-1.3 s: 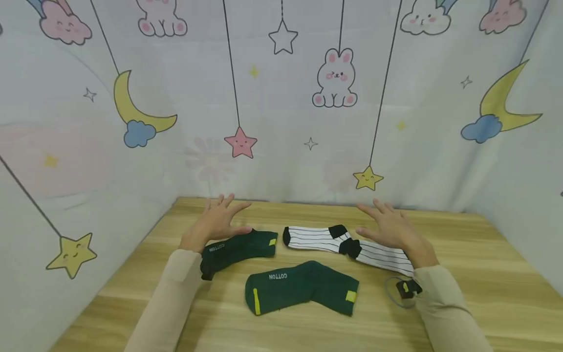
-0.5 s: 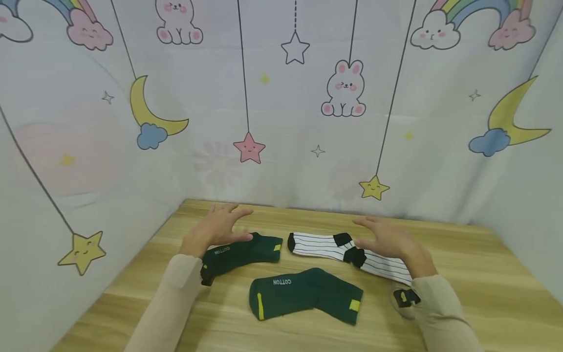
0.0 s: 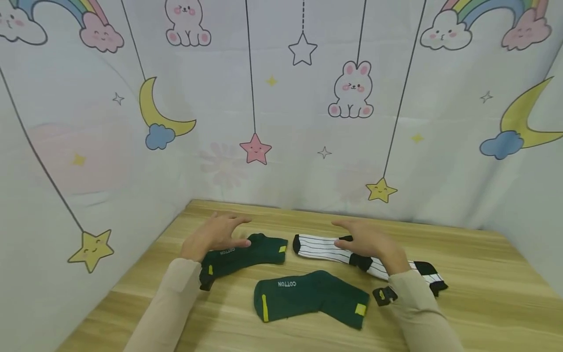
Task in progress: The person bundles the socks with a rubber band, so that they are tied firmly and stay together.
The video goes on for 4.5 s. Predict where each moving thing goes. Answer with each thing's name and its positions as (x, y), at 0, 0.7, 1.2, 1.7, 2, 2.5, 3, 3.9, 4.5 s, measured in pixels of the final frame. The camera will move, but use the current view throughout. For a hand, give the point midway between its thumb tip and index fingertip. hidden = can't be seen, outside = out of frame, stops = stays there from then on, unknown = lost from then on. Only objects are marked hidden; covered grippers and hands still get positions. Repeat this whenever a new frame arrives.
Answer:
left hand: (247, 229) (236, 232) (232, 238) (222, 244) (218, 248) (213, 252) (210, 254) (214, 247) (215, 249)
right hand: (327, 231) (298, 235) (283, 237) (278, 243) (277, 250) (279, 252) (282, 257) (283, 250) (283, 245)

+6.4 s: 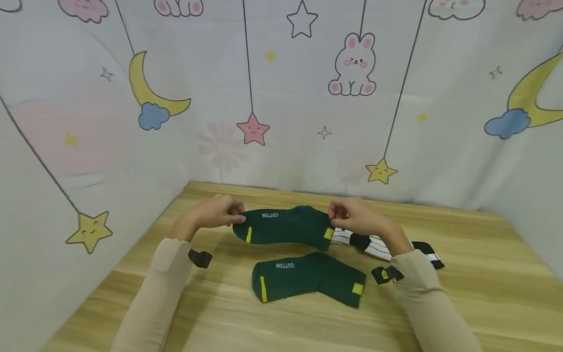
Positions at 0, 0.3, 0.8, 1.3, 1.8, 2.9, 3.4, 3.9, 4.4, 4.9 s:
dark green sock with yellow marks: (283, 226) (295, 228) (305, 237) (312, 243) (312, 253) (310, 271) (311, 270) (317, 264) stops
left hand: (240, 219) (248, 223) (254, 230) (257, 237) (256, 247) (253, 261) (257, 260) (265, 256) stops
right hand: (326, 220) (339, 224) (350, 233) (355, 238) (356, 246) (356, 267) (358, 266) (362, 262) (365, 266) (362, 266)

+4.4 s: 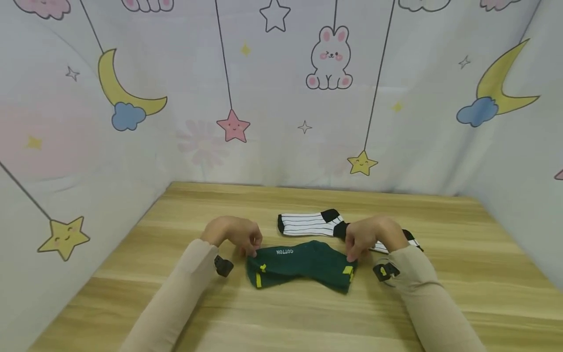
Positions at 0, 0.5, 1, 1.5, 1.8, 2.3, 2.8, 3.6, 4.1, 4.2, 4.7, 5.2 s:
dark green sock with yellow marks: (302, 259) (308, 259) (310, 254) stops
left hand: (249, 252) (252, 250) (258, 245) (270, 242) (276, 238) (278, 230) (276, 232) (275, 231) (276, 229) (275, 227) (273, 221) (269, 220)
right hand: (347, 257) (344, 258) (345, 252) (342, 237) (339, 234) (332, 220) (326, 223) (328, 222) (328, 210) stops

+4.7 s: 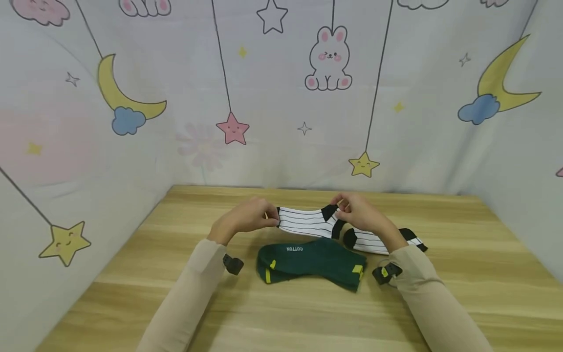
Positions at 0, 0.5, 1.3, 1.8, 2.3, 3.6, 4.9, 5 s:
white sock with black stripes: (307, 222) (305, 225) (305, 225) (308, 233) (308, 246) (309, 253) (312, 258) (312, 258)
left hand: (274, 223) (270, 222) (271, 218) (271, 227) (270, 237) (268, 246) (273, 249) (273, 248)
right hand: (327, 209) (325, 212) (330, 215) (332, 218) (329, 231) (332, 239) (344, 249) (345, 249)

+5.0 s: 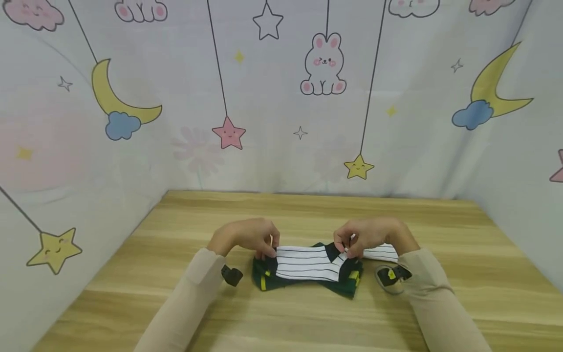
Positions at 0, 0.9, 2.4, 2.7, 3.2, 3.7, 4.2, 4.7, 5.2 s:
left hand: (269, 253) (269, 258) (267, 251) (266, 254) (267, 254) (267, 254) (270, 254) (279, 251) (293, 245)

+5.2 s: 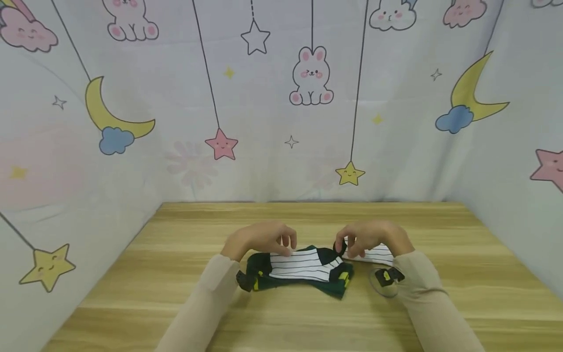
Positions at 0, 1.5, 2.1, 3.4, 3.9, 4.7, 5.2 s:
white sock with black stripes: (373, 254) (373, 254) (373, 254) (374, 251) (372, 251) (367, 247) (361, 239)
left hand: (287, 251) (325, 252) (335, 254) (333, 256) unknown
right hand: (339, 253) (368, 236) (379, 238) (392, 243) (392, 247) (389, 241) (382, 232)

